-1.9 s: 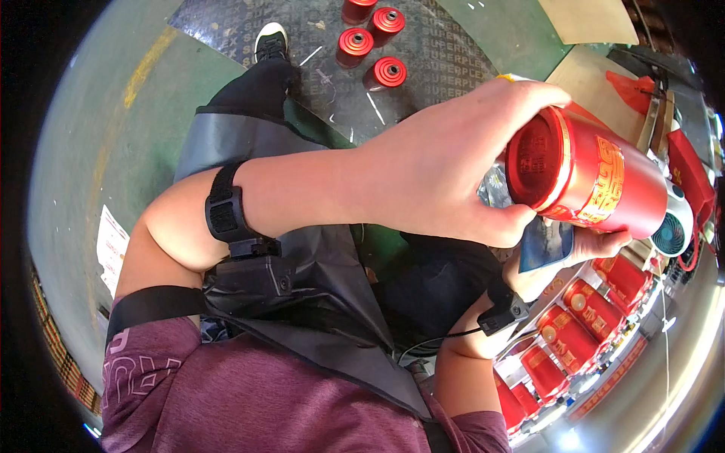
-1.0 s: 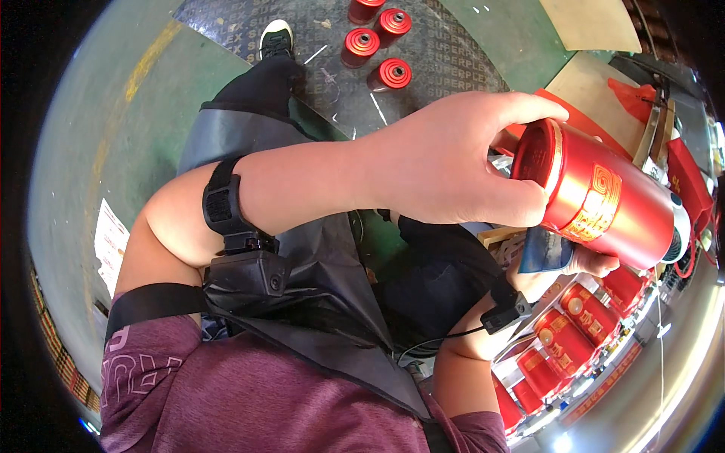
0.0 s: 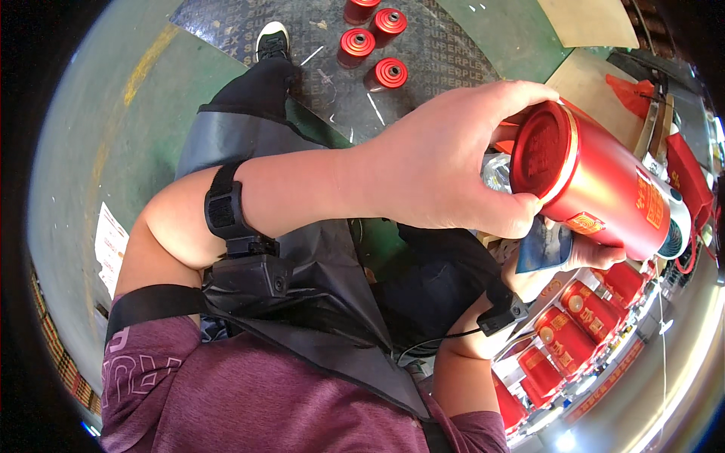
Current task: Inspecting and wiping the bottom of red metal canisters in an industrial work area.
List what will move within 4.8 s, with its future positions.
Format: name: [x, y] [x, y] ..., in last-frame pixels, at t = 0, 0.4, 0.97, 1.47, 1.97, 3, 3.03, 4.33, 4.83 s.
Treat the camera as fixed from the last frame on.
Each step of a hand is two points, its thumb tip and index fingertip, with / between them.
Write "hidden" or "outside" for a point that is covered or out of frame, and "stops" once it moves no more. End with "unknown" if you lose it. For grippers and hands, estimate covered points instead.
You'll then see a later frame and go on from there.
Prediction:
red metal canister with gold print: [589, 179] [592, 185] [583, 170] [584, 171] [586, 175] [588, 175] [587, 175] [344, 75] [354, 88]
left hand: [534, 210]/[554, 115] [541, 200]/[552, 123] [531, 194]/[567, 111] [542, 181]/[563, 114] [546, 176]/[569, 118] [542, 171]/[570, 122] [542, 172]/[570, 123] outside outside
right hand: [624, 258]/[601, 179] [614, 265]/[603, 180] [634, 239]/[611, 166] [628, 247]/[606, 167] [626, 245]/[608, 173] [625, 254]/[610, 172] [624, 254]/[610, 173] [327, 105]/[360, 79] [389, 128]/[408, 111]

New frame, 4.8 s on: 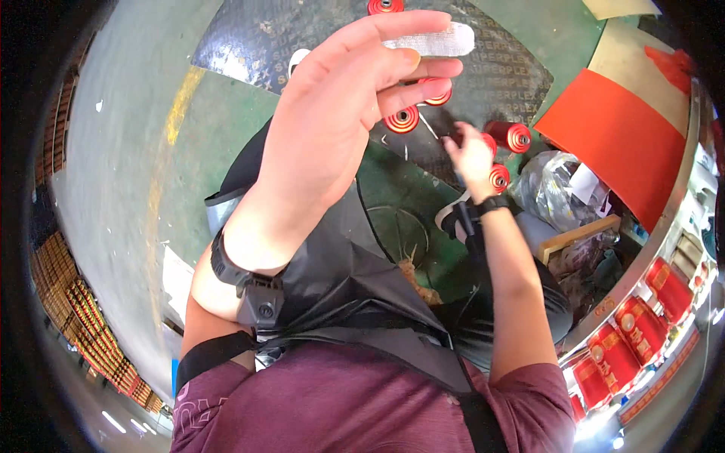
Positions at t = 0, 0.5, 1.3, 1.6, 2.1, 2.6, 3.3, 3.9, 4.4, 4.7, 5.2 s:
red metal canister with gold print: [486, 145] [471, 142] [627, 176] [642, 222] [659, 238] [654, 234] stops
dark blue wiping sheet: hidden hidden [592, 259] [597, 270] [599, 284] stops
left hand: [377, 46]/[434, 17] [422, 50]/[444, 36] [570, 202]/[594, 56] [570, 245]/[658, 202] [582, 274]/[632, 152] [589, 286]/[622, 164] [580, 279]/[626, 161] [587, 291]/[625, 174] [581, 285]/[633, 186] [591, 286]/[629, 176] [598, 274]/[626, 172]
right hand: [441, 145]/[457, 123] [463, 155]/[487, 128] [643, 246]/[639, 197] [652, 247]/[649, 188] [687, 271]/[669, 189] [685, 293]/[674, 203] [686, 279]/[673, 209] [673, 308]/[666, 209] [685, 280]/[676, 210] [682, 288]/[677, 219] [684, 294]/[678, 217]

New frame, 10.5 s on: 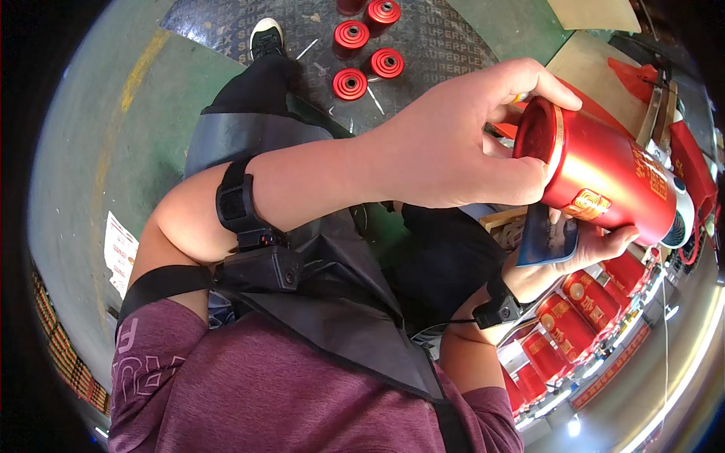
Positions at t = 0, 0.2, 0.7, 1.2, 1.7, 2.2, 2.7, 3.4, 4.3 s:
left hand: [547, 178]/[566, 107] [547, 182]/[566, 111] [552, 199]/[549, 112] [524, 199]/[595, 125] [542, 192]/[562, 99] [537, 206]/[569, 108] [538, 201]/[582, 112] [533, 196]/[567, 100] [545, 179]/[565, 97]

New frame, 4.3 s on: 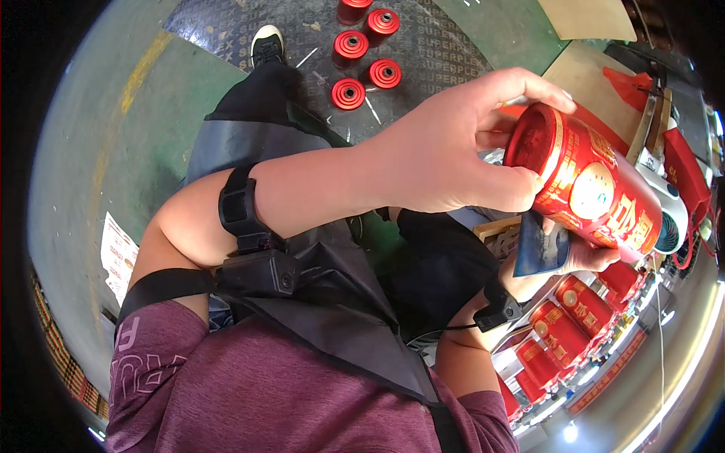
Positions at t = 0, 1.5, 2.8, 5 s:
red metal canister with gold print: [585, 181] [590, 207] [581, 187] [584, 182]
dark blue wiping sheet: [542, 246] [544, 261] [550, 251] hidden
left hand: [539, 191]/[559, 113] [527, 192]/[548, 137] [521, 205]/[586, 139] [536, 175]/[565, 116]
right hand: [625, 259]/[614, 181] [615, 288]/[630, 185] [632, 249]/[615, 186] unknown

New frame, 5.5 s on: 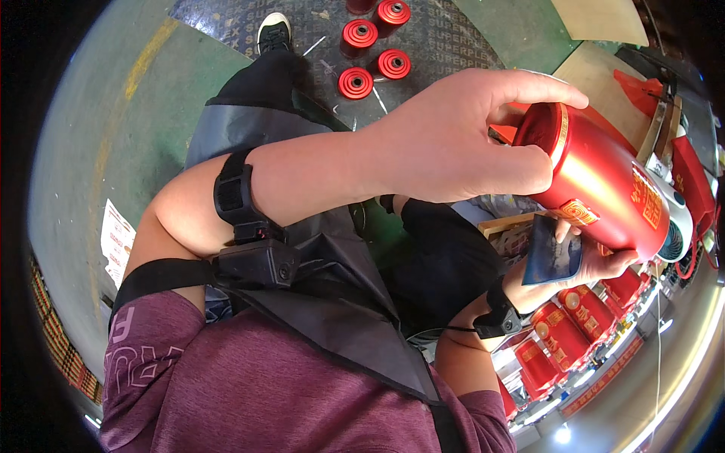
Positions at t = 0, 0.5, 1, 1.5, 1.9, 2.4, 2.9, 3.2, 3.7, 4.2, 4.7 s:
red metal canister with gold print: [592, 179] [594, 185] [594, 184] [594, 185] [593, 184] [596, 187] [599, 190] [599, 195] [595, 201] [593, 194] [597, 200]
left hand: [547, 174]/[571, 118] [547, 186]/[571, 114] [545, 192]/[570, 114] [546, 191]/[572, 116] [546, 189]/[571, 117] [547, 192]/[585, 119] [548, 189]/[586, 119] [551, 190]/[584, 112] [544, 204]/[569, 121] [525, 208]/[611, 145] [545, 202]/[571, 117]
right hand: [639, 263]/[624, 195] [638, 261]/[625, 197] [640, 260]/[627, 198] [637, 272]/[628, 198] [637, 265]/[624, 197] [641, 263]/[626, 200] [639, 271]/[625, 199] [625, 283]/[622, 205] [612, 308]/[634, 198] [631, 275]/[621, 190] [616, 294]/[620, 209]

